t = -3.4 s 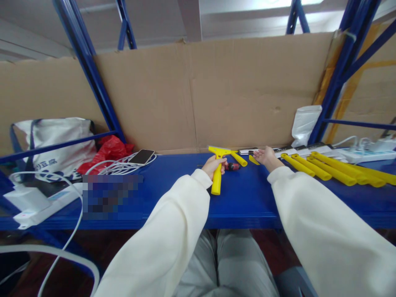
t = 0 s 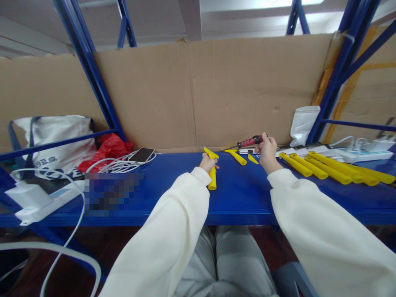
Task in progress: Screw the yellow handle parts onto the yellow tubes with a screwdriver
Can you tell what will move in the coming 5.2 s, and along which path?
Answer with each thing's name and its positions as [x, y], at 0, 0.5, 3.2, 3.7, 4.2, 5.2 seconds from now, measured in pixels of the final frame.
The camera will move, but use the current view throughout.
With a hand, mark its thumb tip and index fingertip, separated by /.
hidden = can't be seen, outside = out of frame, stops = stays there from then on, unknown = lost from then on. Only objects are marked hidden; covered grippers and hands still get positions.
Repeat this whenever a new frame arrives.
red and black screwdriver: [248, 143] [245, 143] hidden [241, 146] stops

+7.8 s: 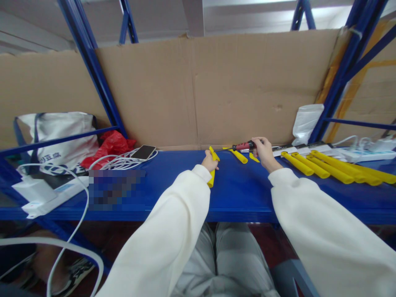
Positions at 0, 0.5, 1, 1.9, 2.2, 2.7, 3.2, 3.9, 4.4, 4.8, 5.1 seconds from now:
red and black screwdriver: [244, 145] [244, 144] [244, 146] [243, 146] [244, 145] [243, 145] [244, 144] [245, 144] [242, 151] [229, 164] [229, 165]
left hand: [216, 161]/[213, 153] [216, 162]/[213, 153] [216, 161]/[213, 153] [216, 162]/[213, 153] [216, 161]/[213, 153] [216, 161]/[213, 153] [216, 162]/[214, 153] [217, 161]/[214, 153] [218, 158]/[215, 150] [223, 159]/[221, 150] [226, 163]/[226, 153]
right hand: [248, 134]/[254, 140] [250, 134]/[254, 139] [249, 134]/[254, 142] [247, 135]/[254, 142] [248, 136]/[255, 142] [247, 135]/[254, 142] [249, 133]/[255, 141] [252, 135]/[258, 141] [246, 140]/[251, 145] [231, 165]/[232, 163] [229, 157]/[230, 157]

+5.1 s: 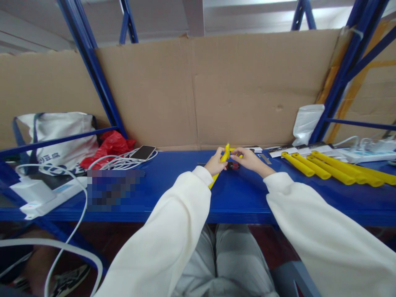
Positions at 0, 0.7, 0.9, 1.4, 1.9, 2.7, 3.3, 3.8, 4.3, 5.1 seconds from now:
left hand: [226, 163]/[226, 153] [228, 165]/[231, 155] [228, 165]/[230, 154] [222, 163]/[224, 152] [218, 162]/[220, 150] [221, 163]/[224, 153] [223, 164]/[224, 153] [222, 162]/[223, 151] [227, 159]/[224, 149] [234, 155]/[233, 150]
right hand: [230, 157]/[230, 158] [231, 153]/[234, 155] [230, 153]/[234, 154] [249, 150]/[247, 151] [264, 157]/[261, 157] [270, 159]/[265, 160] [262, 157]/[262, 159] [264, 154]/[260, 156] [260, 152]/[256, 154] [240, 145]/[234, 143]

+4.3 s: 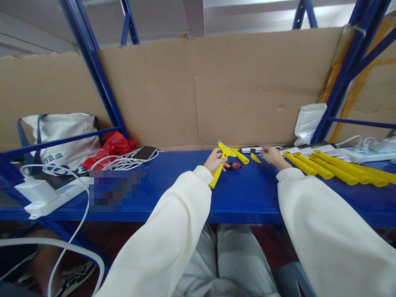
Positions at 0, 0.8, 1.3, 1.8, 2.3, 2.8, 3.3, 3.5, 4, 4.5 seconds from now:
yellow T-shaped scraper handle: [220, 166] [226, 167] [224, 166] [219, 167] [220, 168] [220, 167] [221, 159] [226, 161] stops
left hand: [228, 159]/[225, 149] [235, 155]/[234, 150] [233, 153]/[230, 149] [228, 158]/[222, 148] [228, 159]/[224, 149] [228, 159]/[225, 148] [222, 161]/[230, 150] [225, 166]/[235, 156] [224, 166]/[235, 160] [223, 165]/[234, 160]
right hand: [261, 152]/[257, 154] [241, 145]/[235, 143] [246, 147]/[236, 142] [271, 146]/[259, 147] [259, 143]/[253, 145] [253, 162]/[249, 159] [250, 162]/[249, 162] [253, 161]/[252, 165] [251, 156]/[249, 161] [242, 153]/[240, 156]

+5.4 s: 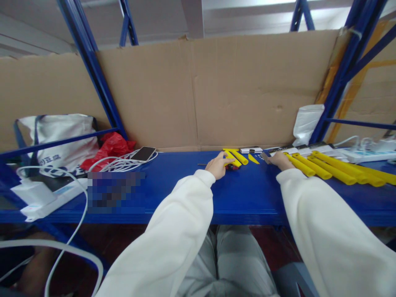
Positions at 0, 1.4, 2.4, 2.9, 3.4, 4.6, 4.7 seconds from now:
small yellow clamp plate: hidden hidden [237, 159] [247, 148] [252, 156] [249, 158] [248, 158]
right hand: [261, 154]/[271, 156] [249, 151]/[244, 148] [241, 159]/[228, 158] [248, 151]/[245, 149] [256, 156]/[253, 155] [250, 160]/[247, 159] [249, 160]/[247, 159]

